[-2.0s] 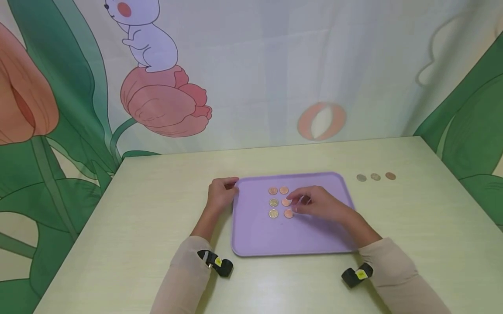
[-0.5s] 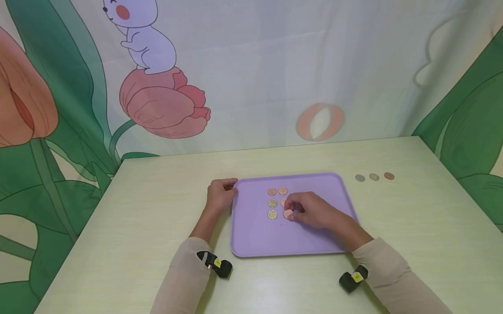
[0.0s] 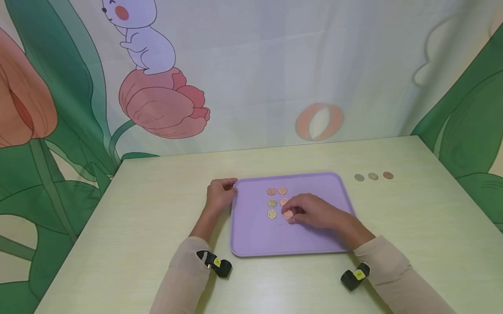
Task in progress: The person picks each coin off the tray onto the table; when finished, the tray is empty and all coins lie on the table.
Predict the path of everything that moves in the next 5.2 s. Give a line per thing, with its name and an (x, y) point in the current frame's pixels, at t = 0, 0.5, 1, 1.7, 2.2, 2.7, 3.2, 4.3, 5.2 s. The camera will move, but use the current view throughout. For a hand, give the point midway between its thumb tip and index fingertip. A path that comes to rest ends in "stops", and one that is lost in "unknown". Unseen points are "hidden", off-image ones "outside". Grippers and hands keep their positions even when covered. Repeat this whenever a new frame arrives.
copper coin: (288, 215) (296, 208) (310, 195) (349, 185) (371, 187) (365, 188) stops
right hand: (284, 213) (291, 206) (306, 192) (342, 183) (361, 184) (356, 185) (354, 185) (355, 183) (319, 193)

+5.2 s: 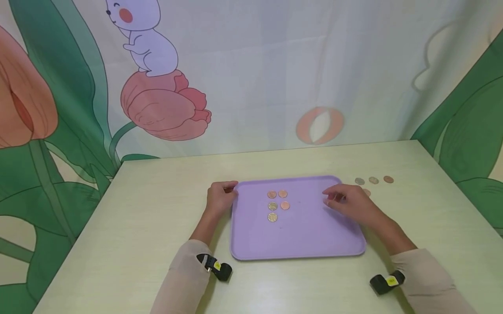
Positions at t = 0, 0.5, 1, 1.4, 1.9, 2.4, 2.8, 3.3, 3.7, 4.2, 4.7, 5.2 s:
copper coin: (284, 206) (284, 206) (284, 206) (284, 205) (284, 206) (285, 206) (285, 207) (287, 206) (287, 205) (288, 201) (293, 198) (304, 198)
right hand: (319, 196) (295, 205) (284, 202) (282, 202) (282, 202) (283, 204) (282, 204) (282, 206) (283, 204) (285, 197) (289, 195) (300, 195)

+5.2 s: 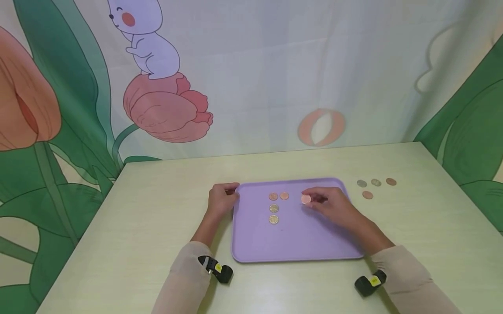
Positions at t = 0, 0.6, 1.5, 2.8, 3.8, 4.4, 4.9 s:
copper coin: (306, 200) (332, 193) (380, 191) stops
right hand: (301, 197) (327, 191) (369, 188) (372, 190) (371, 189) (344, 185) (307, 187)

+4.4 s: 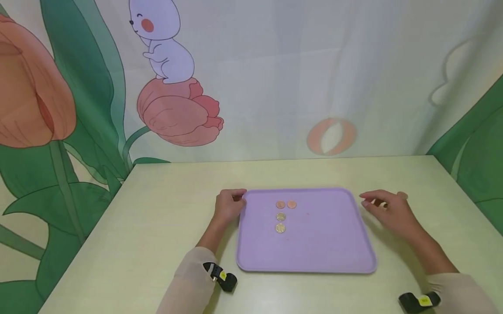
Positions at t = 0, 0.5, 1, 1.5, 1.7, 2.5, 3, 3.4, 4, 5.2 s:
copper coin: (292, 205) (292, 205) (292, 205) (292, 205) (291, 205) (292, 204) (292, 202) (294, 200) (297, 197) (311, 195)
right hand: (353, 196) (315, 195) (292, 199) (289, 200) (289, 200) (289, 201) (286, 201) (288, 198) (294, 195) (306, 194)

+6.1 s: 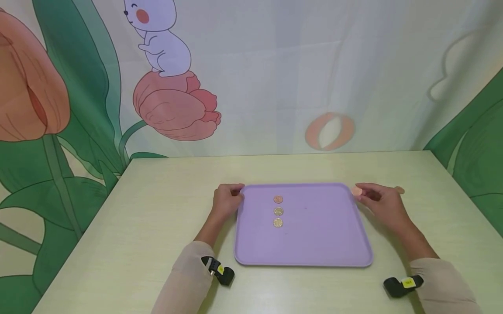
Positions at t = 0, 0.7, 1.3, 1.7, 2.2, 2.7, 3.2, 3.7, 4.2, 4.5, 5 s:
copper coin: (357, 191) (410, 201) (405, 203) stops
right hand: (349, 188) (396, 196) (393, 197) (392, 198) (392, 197) (392, 193) (362, 184) (318, 192) (285, 209) (278, 215) (276, 219)

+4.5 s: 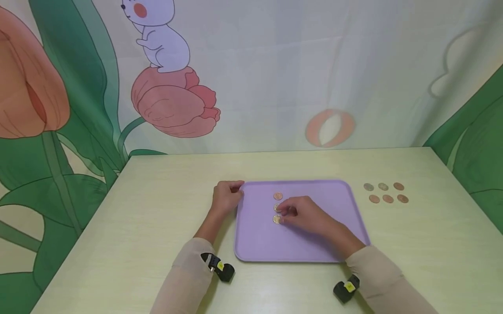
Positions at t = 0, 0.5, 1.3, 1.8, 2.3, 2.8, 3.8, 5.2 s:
gold coin: (277, 219) (278, 220) (280, 217) (300, 208) (363, 199) (389, 210) hidden (381, 211)
right hand: (278, 212) (276, 215) (276, 215) (295, 205) (353, 197) (376, 203) (361, 197) (276, 205)

